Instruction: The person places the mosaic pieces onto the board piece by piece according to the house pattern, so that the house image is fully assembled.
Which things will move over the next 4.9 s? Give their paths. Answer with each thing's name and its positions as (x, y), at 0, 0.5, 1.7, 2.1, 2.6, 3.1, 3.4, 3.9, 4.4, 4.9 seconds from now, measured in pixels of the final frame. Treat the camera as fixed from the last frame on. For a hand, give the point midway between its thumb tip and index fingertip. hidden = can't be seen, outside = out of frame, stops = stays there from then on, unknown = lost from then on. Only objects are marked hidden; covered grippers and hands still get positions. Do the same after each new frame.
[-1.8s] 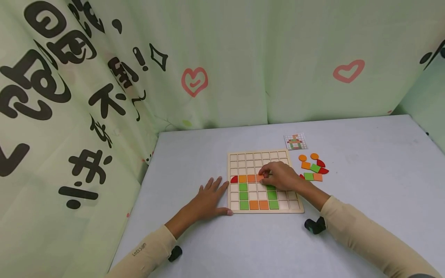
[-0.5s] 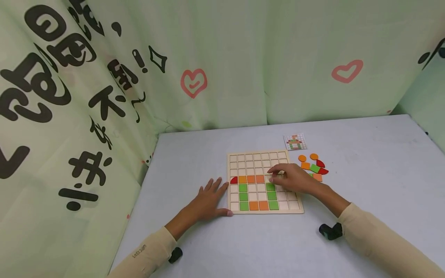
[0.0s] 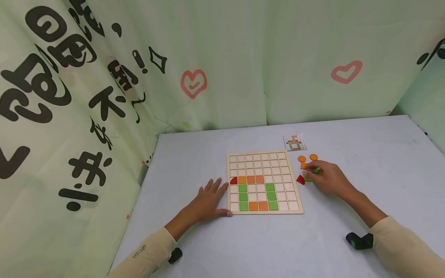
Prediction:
orange square tile: (317, 177) (317, 177) (318, 180) (319, 180) (319, 180) (317, 181) (316, 180) (309, 177) (298, 177) (286, 177)
right hand: (308, 171) (319, 176) (321, 179) (322, 180) (321, 181) (319, 181) (319, 180) (314, 177) (304, 176) (292, 176)

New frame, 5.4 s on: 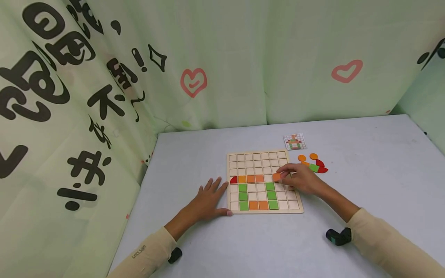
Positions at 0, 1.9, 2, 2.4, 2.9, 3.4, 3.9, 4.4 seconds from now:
orange square tile: (277, 177) (268, 178) stops
right hand: (283, 176) (273, 177) (273, 177) (273, 177) (278, 176) (304, 167) (322, 161) (323, 161)

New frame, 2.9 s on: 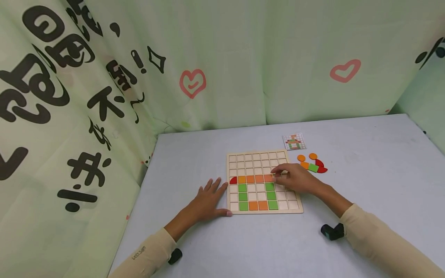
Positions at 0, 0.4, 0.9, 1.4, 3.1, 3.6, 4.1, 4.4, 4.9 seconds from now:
red quarter-circle tile: (319, 163) (319, 163) (319, 163) (320, 163) (319, 163) (310, 165) (301, 168) (293, 170) (281, 174)
right hand: (278, 176) (303, 167) (321, 161) (322, 161) (316, 163) (310, 167) (302, 169) (295, 170) (283, 175)

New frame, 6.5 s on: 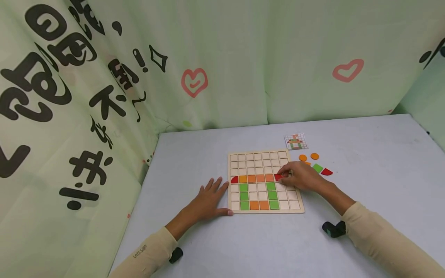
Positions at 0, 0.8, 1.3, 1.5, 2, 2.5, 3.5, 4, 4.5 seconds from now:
red quarter-circle tile: (327, 171) (327, 171) (327, 171) (327, 172) (326, 172) (325, 172) (326, 175) (324, 175) (318, 178)
right hand: (283, 178) (283, 178) (286, 177) (293, 173) (321, 166) (330, 170) (325, 174) (322, 177) (317, 181)

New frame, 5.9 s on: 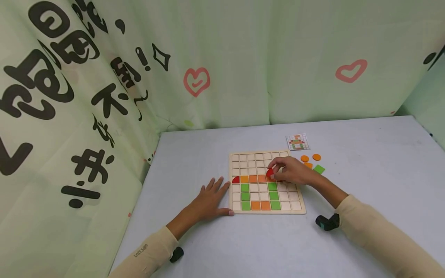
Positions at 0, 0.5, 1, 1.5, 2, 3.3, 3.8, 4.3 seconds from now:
red quarter-circle tile: (270, 173) (257, 170) (247, 170) stops
right hand: (274, 173) (260, 170) (252, 170) (249, 171) (249, 171) (322, 166) (321, 168) (320, 170)

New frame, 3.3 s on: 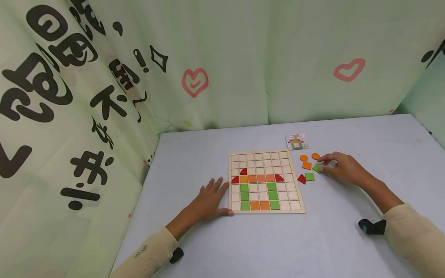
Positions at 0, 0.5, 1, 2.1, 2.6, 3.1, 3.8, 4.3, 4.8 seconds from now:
green square tile: (318, 168) (317, 167) (316, 169) (297, 168) (287, 169) (272, 170) (254, 170) stops
right hand: (321, 165) (320, 167) (319, 169) (303, 168) (292, 170) (278, 170) (261, 170) stops

